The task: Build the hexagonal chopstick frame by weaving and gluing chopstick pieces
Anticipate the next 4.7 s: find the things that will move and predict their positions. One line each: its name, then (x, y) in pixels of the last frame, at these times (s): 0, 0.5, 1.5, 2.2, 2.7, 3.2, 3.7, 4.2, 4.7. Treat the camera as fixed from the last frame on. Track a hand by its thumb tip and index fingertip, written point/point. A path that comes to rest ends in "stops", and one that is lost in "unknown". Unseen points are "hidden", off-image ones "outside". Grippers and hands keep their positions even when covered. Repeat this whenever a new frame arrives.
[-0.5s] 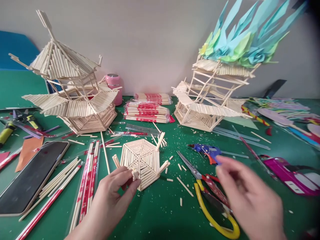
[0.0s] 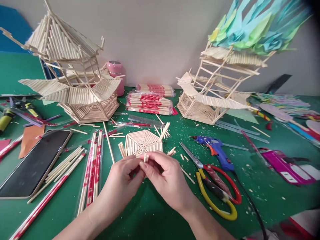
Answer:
short bundle of chopstick pieces: (146, 159) (147, 164) (146, 165) (147, 163) (148, 163) stops
left hand: (145, 166)/(148, 176) (135, 181)/(142, 180) (134, 180)/(139, 184) (133, 181)/(139, 181) (134, 179)/(142, 177) (134, 181)/(141, 177) (134, 180)/(142, 176) (136, 179)/(143, 175) (136, 194)/(141, 205)
right hand: (143, 163)/(140, 164) (144, 165)/(141, 166) (146, 165)/(138, 163) (147, 164)/(139, 164) (148, 164)/(141, 169) (149, 166)/(141, 168) stops

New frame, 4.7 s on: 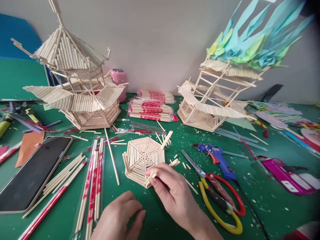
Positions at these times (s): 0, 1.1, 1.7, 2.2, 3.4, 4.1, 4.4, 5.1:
left hand: (140, 207)/(145, 219) (150, 183)/(153, 192) (150, 183)/(155, 191) (151, 183)/(155, 190) (139, 192)/(147, 189) (137, 191)/(146, 187) (137, 192)/(145, 188) (137, 192)/(147, 186)

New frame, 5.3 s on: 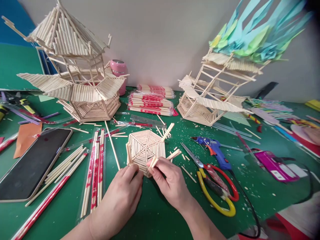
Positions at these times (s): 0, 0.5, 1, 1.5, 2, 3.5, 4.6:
left hand: (139, 180)/(146, 181) (140, 181)/(145, 182) (140, 180)/(145, 181) (148, 173)/(153, 163) (155, 165)/(158, 169) (154, 168)/(161, 171) (154, 168)/(160, 169)
right hand: (152, 167)/(146, 171) (152, 167)/(147, 172) (152, 168)/(148, 174) (151, 168)/(148, 174) (152, 168)/(152, 177) (152, 171)/(146, 174) (151, 171)/(145, 174)

